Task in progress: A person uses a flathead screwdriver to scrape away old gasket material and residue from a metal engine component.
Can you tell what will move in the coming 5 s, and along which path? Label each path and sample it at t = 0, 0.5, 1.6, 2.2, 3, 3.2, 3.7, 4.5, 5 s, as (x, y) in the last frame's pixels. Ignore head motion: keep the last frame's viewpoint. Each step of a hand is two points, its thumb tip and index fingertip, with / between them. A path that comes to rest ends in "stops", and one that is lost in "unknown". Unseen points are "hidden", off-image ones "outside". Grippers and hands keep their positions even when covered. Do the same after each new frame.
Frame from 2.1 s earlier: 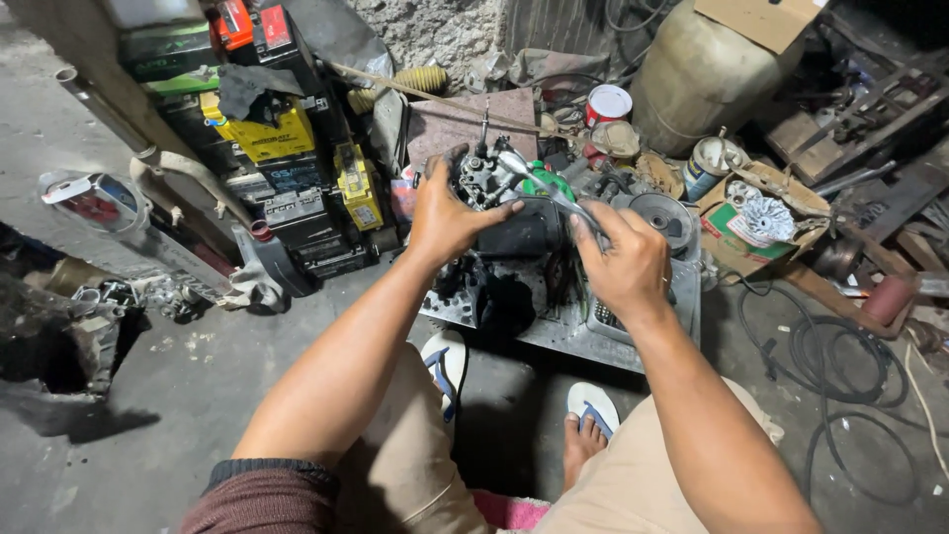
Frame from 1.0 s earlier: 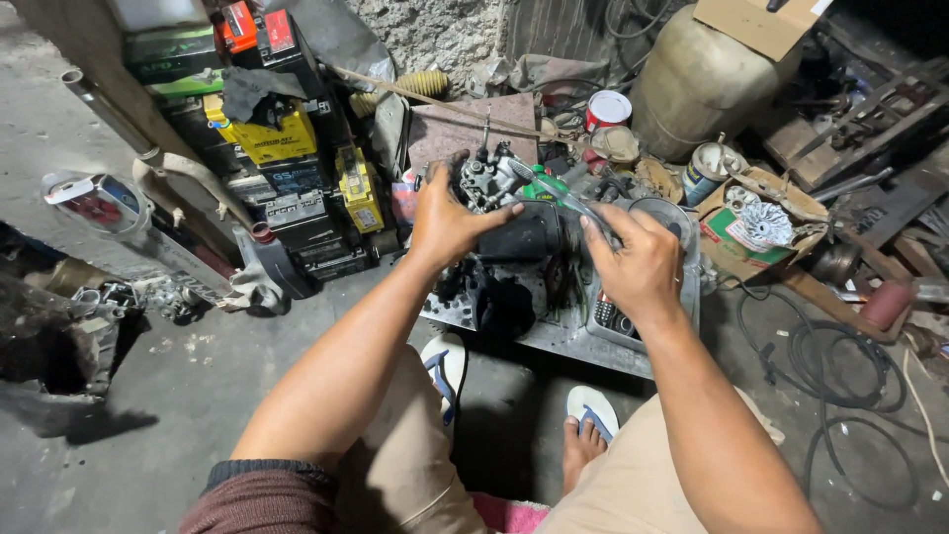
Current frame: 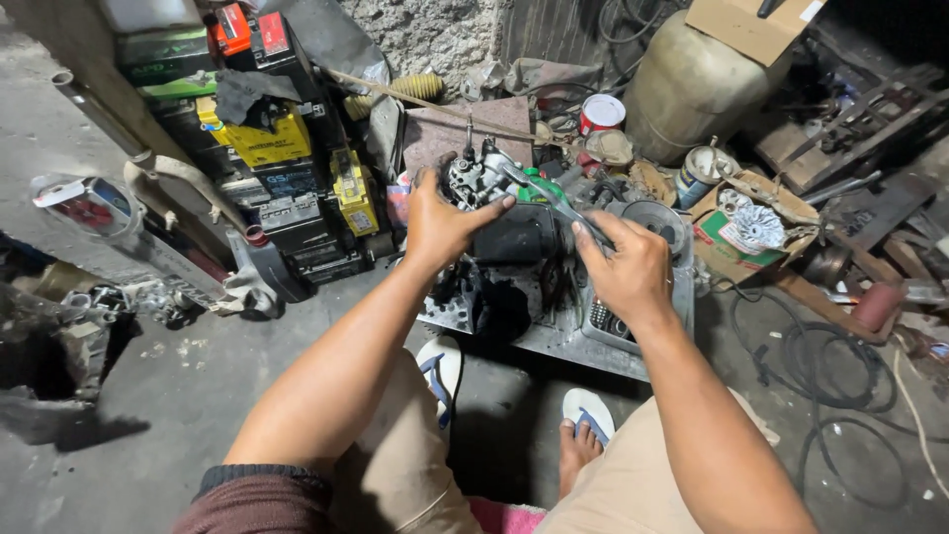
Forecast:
silver metal carburetor: (476, 179) (484, 186) (486, 184) (489, 186) (489, 189) (497, 192) (498, 193) (483, 180) (486, 183)
green-handled wire brush: (558, 203) (552, 215) (549, 210) (551, 215) (547, 213) (549, 213) (550, 214) (547, 227) (549, 215)
left hand: (512, 208)/(457, 170) (518, 217)/(464, 170) (521, 217)/(466, 157) (522, 220)/(468, 157) (518, 224)/(465, 162) (528, 229)/(477, 162) (530, 229)/(478, 166) (512, 218)/(457, 161) (519, 222)/(462, 156)
right hand: (580, 230)/(579, 221) (569, 236)/(569, 226) (564, 238)/(565, 230) stops

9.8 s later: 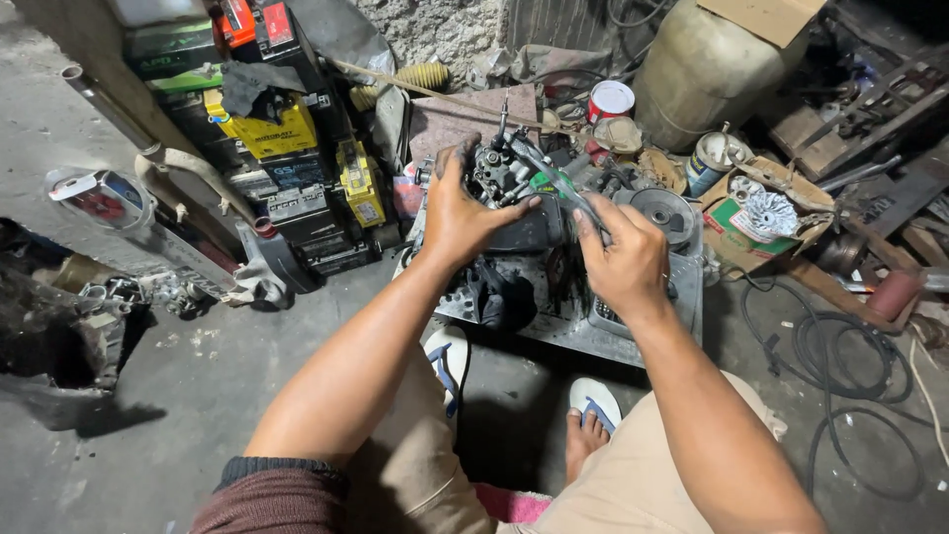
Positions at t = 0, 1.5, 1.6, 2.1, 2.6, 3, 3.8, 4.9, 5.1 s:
silver metal carburetor: (501, 171) (540, 211) (545, 214) (552, 216) (538, 214) (517, 204) (497, 194) (491, 185) (490, 186)
green-handled wire brush: (566, 187) (573, 165) (576, 166) (588, 168) (587, 166) (578, 190) (570, 228) (550, 208) (562, 189)
left hand: (534, 210)/(478, 141) (532, 262)/(531, 160) (538, 263)/(538, 162) (533, 263)/(554, 162) (537, 195)/(528, 200) (523, 198)/(492, 205) (495, 181)/(475, 203) (481, 174)/(450, 183) (486, 176)/(441, 188)
right hand: (580, 215)/(577, 201) (579, 193)/(570, 199) (583, 188)/(572, 198) (584, 190)/(589, 204) (563, 197)/(570, 201) (592, 200)/(587, 212) (562, 252)/(567, 238) (564, 227)/(563, 228) (575, 218)/(573, 217)

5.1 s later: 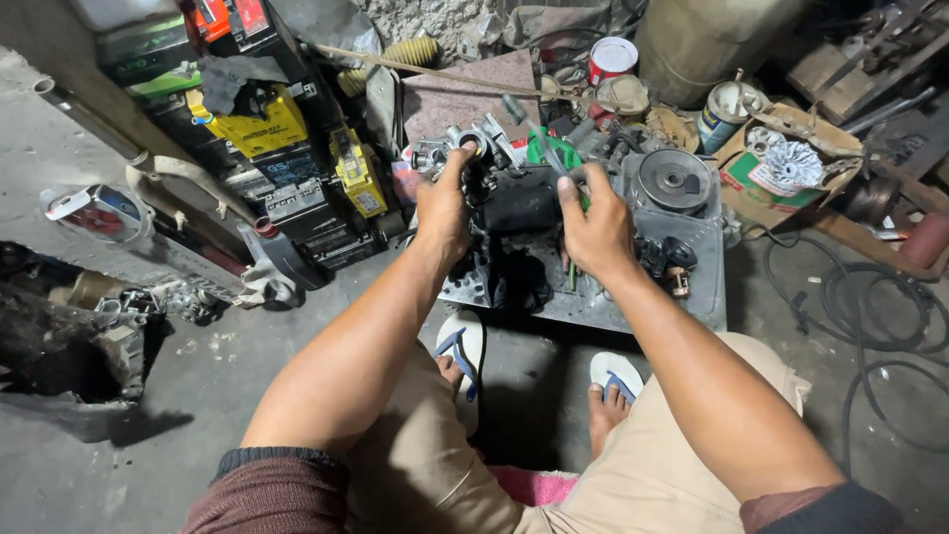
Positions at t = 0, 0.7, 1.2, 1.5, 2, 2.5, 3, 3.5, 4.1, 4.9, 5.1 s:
silver metal carburetor: (477, 160) (475, 154) (470, 156) (468, 154) (466, 150) (468, 150) (467, 149) (472, 153) (490, 157) (497, 161) (496, 164)
green-handled wire brush: (550, 157) (537, 172) (543, 174) (558, 147) (544, 168) (545, 169) stops
left hand: (471, 150)/(429, 167) (464, 152)/(437, 168) (462, 156)/(427, 165) (465, 156)/(434, 148) (501, 167)/(438, 123) (500, 177)/(436, 125) (490, 185)/(433, 121) (495, 194)/(435, 121) (508, 203)/(463, 124) (512, 207)/(469, 126) (514, 210)/(471, 127)
right hand: (565, 186)/(564, 186) (554, 196)/(550, 184) (561, 196)/(556, 185) (583, 182)/(575, 175) (568, 182)/(560, 190) (569, 187)/(572, 186) (582, 192)/(583, 190) (570, 190)/(573, 189) (571, 186)/(569, 190) (570, 185)/(571, 188) (575, 185)/(577, 186)

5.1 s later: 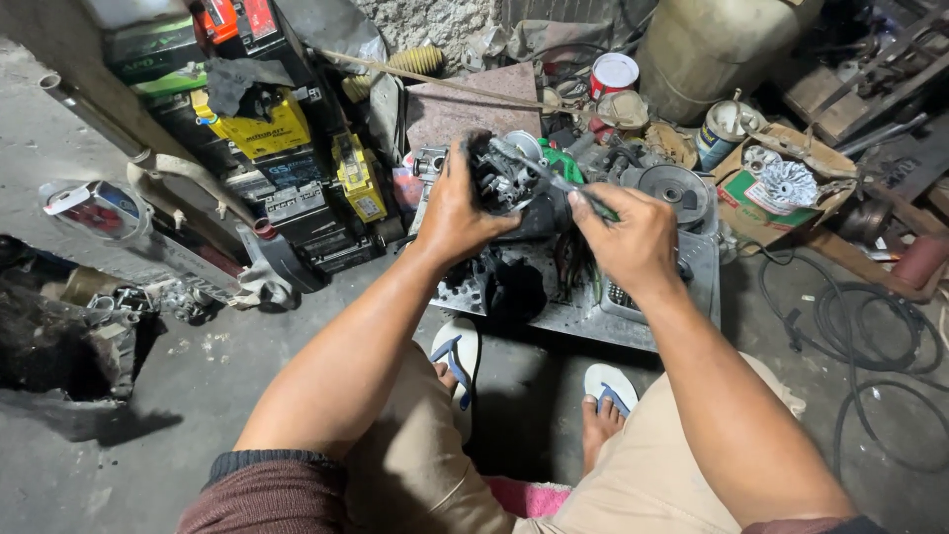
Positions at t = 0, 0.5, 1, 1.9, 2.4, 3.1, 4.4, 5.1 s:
silver metal carburetor: (501, 174) (494, 167) (482, 166) (475, 162) (469, 164) (469, 164) (485, 170) (491, 164)
green-handled wire brush: (556, 181) (576, 168) (560, 180) (567, 183) (577, 171) (570, 174) (564, 165) (577, 167)
left hand: (518, 219)/(477, 137) (512, 216)/(466, 137) (508, 201)/(457, 132) (502, 190)/(443, 137) (498, 183)/(439, 139) (498, 177)/(441, 138) (508, 202)/(451, 139) (517, 207)/(470, 134)
right hand: (579, 196)/(581, 197) (594, 190)/(593, 193) (584, 194)/(587, 200) (594, 201)/(595, 200) (598, 194)/(598, 195) (598, 198)/(602, 195) (576, 185)/(582, 184) (586, 190)/(594, 187)

